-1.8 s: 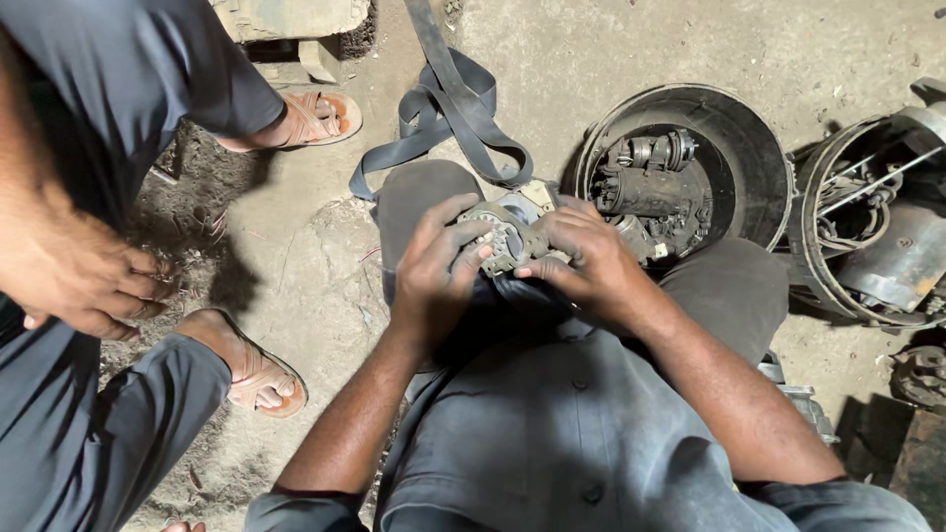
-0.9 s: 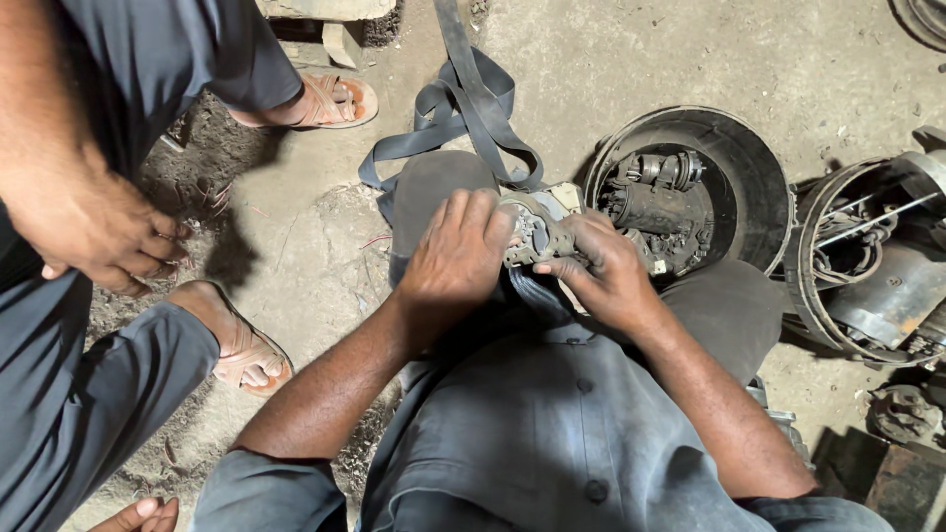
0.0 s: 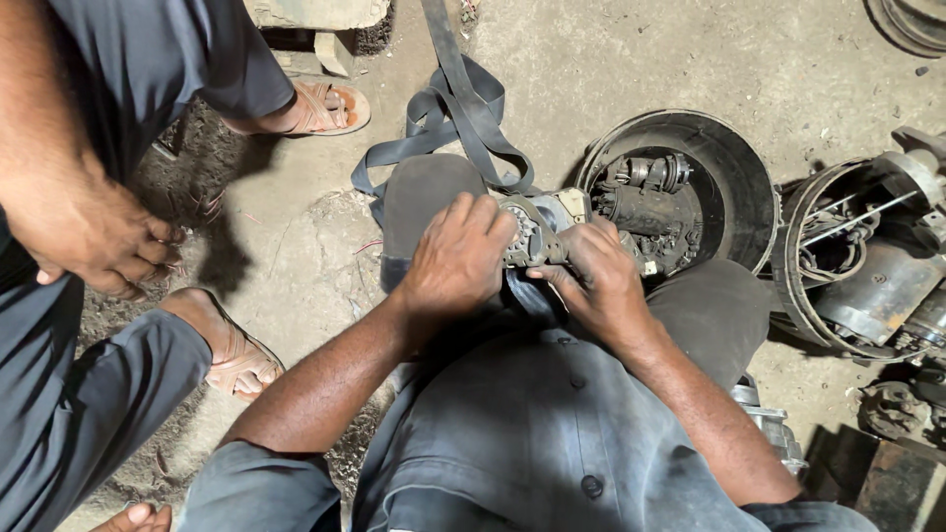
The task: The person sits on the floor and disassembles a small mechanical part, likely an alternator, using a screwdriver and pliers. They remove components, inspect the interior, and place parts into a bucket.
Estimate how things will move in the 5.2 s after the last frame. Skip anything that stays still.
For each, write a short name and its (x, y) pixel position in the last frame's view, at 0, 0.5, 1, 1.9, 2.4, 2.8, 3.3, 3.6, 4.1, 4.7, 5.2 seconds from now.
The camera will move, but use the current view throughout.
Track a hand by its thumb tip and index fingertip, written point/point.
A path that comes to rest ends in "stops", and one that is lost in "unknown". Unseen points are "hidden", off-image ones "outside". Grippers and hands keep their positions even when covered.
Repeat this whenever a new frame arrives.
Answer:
seat belt retractor with grey strap: (532, 231) (544, 231) (568, 221) (801, 116) (737, 148) (715, 175) (673, 289) (646, 298) (650, 294) (654, 293) (641, 305)
left hand: (498, 245)/(503, 232) (520, 234)/(508, 226) (538, 223)/(519, 219) (501, 175)/(525, 146) (271, 41)/(256, 20) (627, 231)/(626, 158) (585, 300)/(590, 300) (569, 304)/(553, 299) (605, 316)/(588, 312) (573, 314)/(550, 298) (590, 322)/(640, 269)
right hand: (534, 272)/(556, 244) (536, 274)/(557, 260) (550, 267)/(567, 255) (783, 167)/(825, 132) (738, 207)/(780, 169) (706, 226)/(737, 198) (678, 328)/(706, 304) (652, 337)/(668, 313) (656, 331)/(673, 307) (661, 327)/(676, 301) (670, 343)/(667, 326)

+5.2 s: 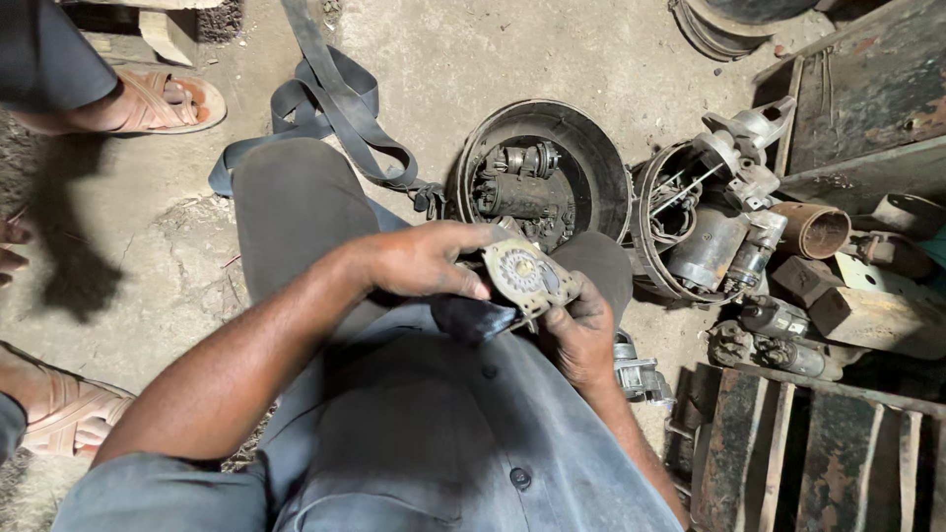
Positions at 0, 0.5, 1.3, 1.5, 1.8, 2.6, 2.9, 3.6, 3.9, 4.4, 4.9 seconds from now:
seat belt retractor with grey strap: (525, 276) (540, 271) (537, 237) (535, 249) (534, 238) (532, 226) (500, 237) (500, 265) (497, 273) (504, 304) (498, 314)
left hand: (480, 299)/(520, 243) (496, 294)/(539, 252) (520, 257)/(542, 205) (508, 276)/(543, 214) (513, 255)/(528, 209) (495, 254)/(474, 247) (463, 267)/(450, 254) (464, 293)/(463, 276) (447, 294)/(446, 282) (468, 296)/(477, 290) (466, 306)/(473, 296)
right hand: (553, 308)/(550, 294) (563, 307)/(571, 286) (550, 275)/(567, 238) (555, 284)/(570, 237) (555, 274)/(579, 231) (543, 263)/(555, 241) (514, 269)/(524, 246) (514, 301)/(523, 284) (510, 318)/(525, 310) (525, 337)/(619, 291) (486, 354)/(616, 289)

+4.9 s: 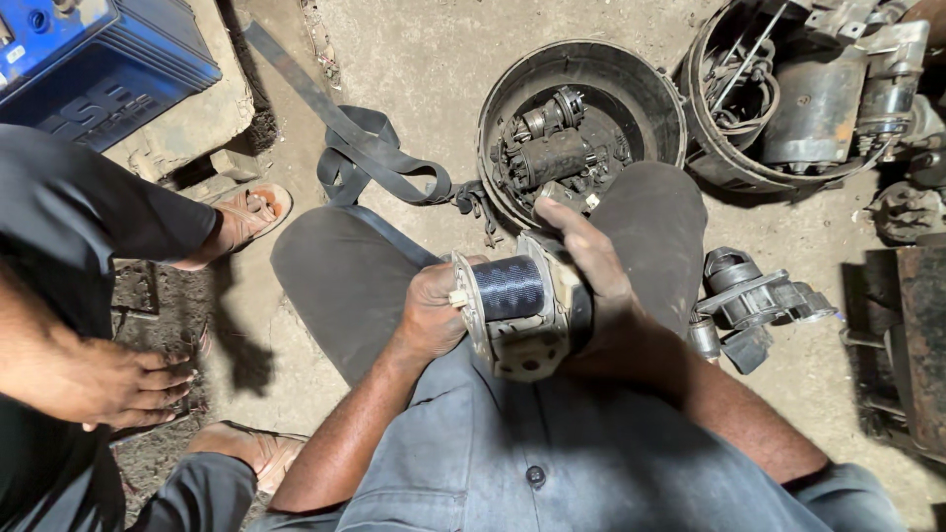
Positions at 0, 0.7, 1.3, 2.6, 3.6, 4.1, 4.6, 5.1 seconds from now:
seat belt retractor with grey strap: (517, 300) (499, 297) (486, 261) (449, 230) (469, 244) stops
left hand: (502, 297)/(503, 286) (499, 320)/(486, 233) (445, 293)/(457, 192) (385, 206)/(416, 194) (413, 217)/(436, 217) (411, 217)/(436, 215) stops
right hand: (513, 343)/(581, 247) (509, 344)/(527, 260) (470, 324)/(514, 207) (456, 221)/(455, 219) (467, 235)/(463, 239) (466, 248)/(473, 251) (461, 252)/(459, 247) (465, 247)/(465, 245)

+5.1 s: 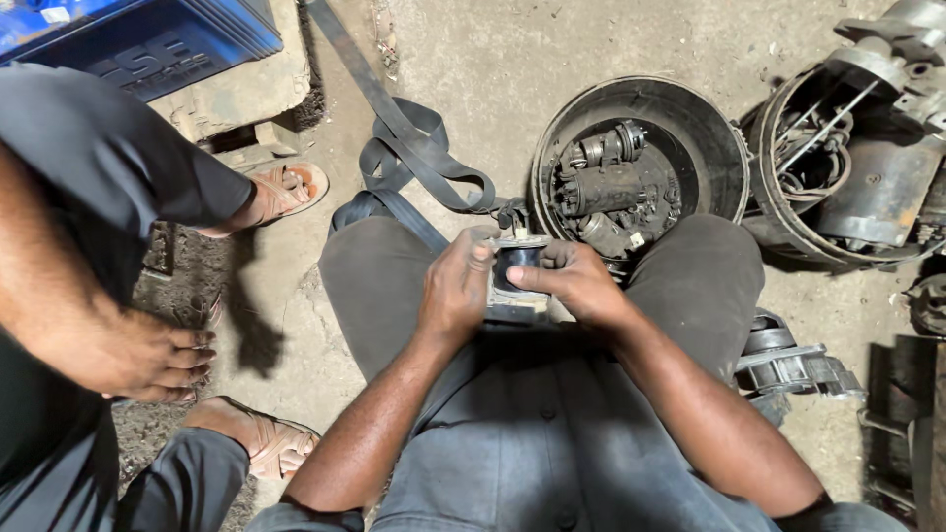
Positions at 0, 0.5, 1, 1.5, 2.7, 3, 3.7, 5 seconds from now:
seat belt retractor with grey strap: (519, 270) (527, 273) (548, 322) (563, 359) (578, 345) (588, 353) (591, 367) (547, 362)
left hand: (479, 239)/(491, 234) (486, 248)/(498, 237) (483, 262)/(538, 272) (490, 307)/(544, 315) (514, 330)/(530, 297) (556, 379)/(545, 310) (572, 436)/(561, 346) (531, 411)/(510, 351)
right hand: (519, 274)/(515, 269) (523, 277)/(513, 277) (560, 319)/(540, 294) (585, 328)/(601, 319) (609, 310)/(608, 294) (608, 399)/(595, 314) (600, 407)/(584, 334) (551, 409)/(534, 349)

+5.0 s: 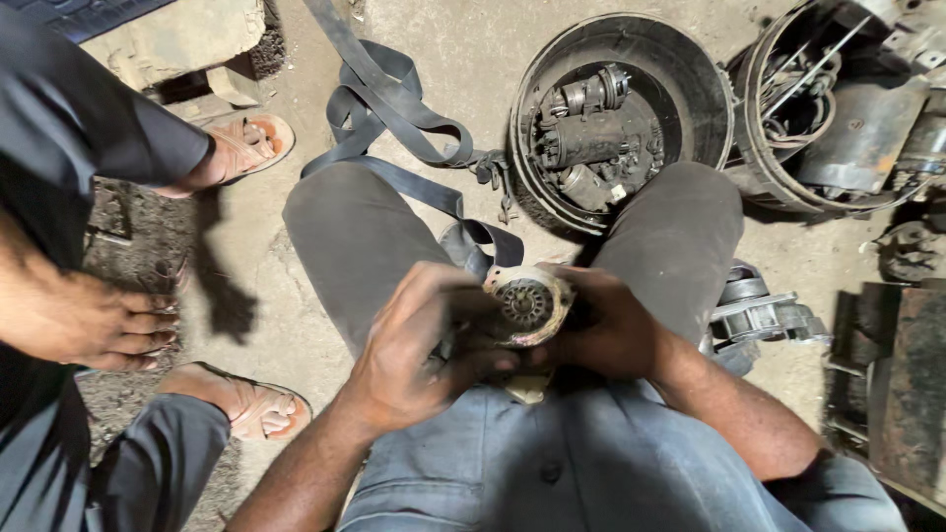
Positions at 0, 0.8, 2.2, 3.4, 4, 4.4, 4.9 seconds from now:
seat belt retractor with grey strap: (525, 313) (528, 323) (621, 299) (611, 294) (612, 288) (610, 287) (595, 276)
left hand: (508, 363)/(486, 302) (512, 380)/(502, 334) (592, 323)/(583, 263) (583, 294)/(587, 249) (576, 281)/(586, 242) (586, 294)/(585, 253) (571, 271)/(566, 241)
right hand: (529, 361)/(512, 301) (542, 364)/(514, 305) (620, 333)/(623, 262) (594, 328)/(605, 264) (622, 331)/(610, 254) (589, 329)/(609, 267) (610, 305)/(596, 240)

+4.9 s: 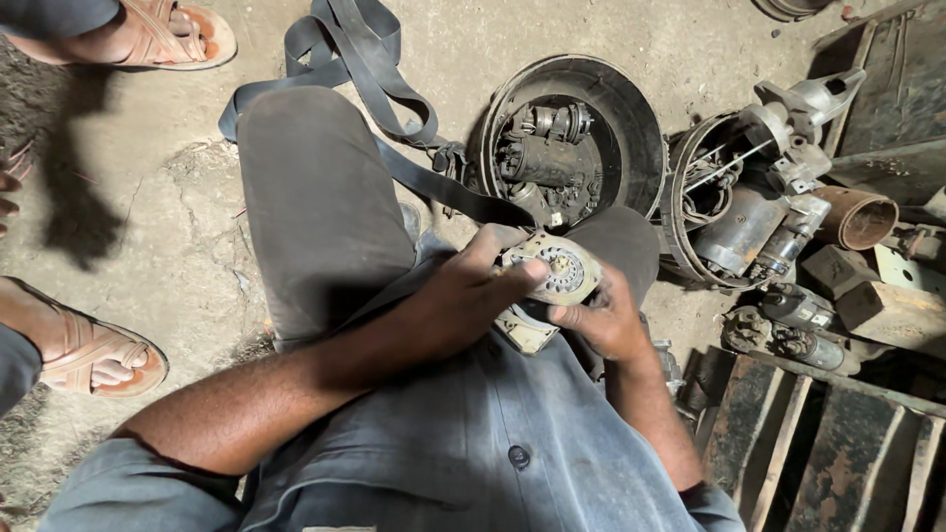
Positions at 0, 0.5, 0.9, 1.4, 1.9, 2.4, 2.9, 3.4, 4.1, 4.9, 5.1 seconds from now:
seat belt retractor with grey strap: (545, 284) (520, 254) (574, 262) (641, 131) (599, 164) (579, 209) (578, 221) (619, 263) stops
red-handled pliers: hidden hidden hidden hidden (585, 278) (585, 278) (595, 320) (629, 356) (654, 333) (662, 332) (635, 317)
grey metal starter motor housing: (665, 362) (665, 362) (665, 362) (670, 371) (625, 360) stops
left hand: (536, 272)/(528, 244) (503, 264)/(523, 246) (560, 303)/(573, 204) (655, 125)/(648, 94) (613, 171)/(595, 131) (590, 224)/(591, 173) (586, 240)/(575, 185) (628, 287)/(620, 230) (620, 278)/(620, 227) (619, 275)/(623, 231) (616, 277)/(614, 231)
right hand: (550, 314)/(548, 252) (536, 281)/(552, 225) (594, 307)/(619, 243) (717, 369)/(719, 352) (498, 316)/(501, 326) (502, 279)/(505, 267) (580, 303)/(583, 300) (586, 340)/(595, 333) (632, 318)/(643, 318) (634, 318)/(639, 320) (613, 300)/(626, 305)

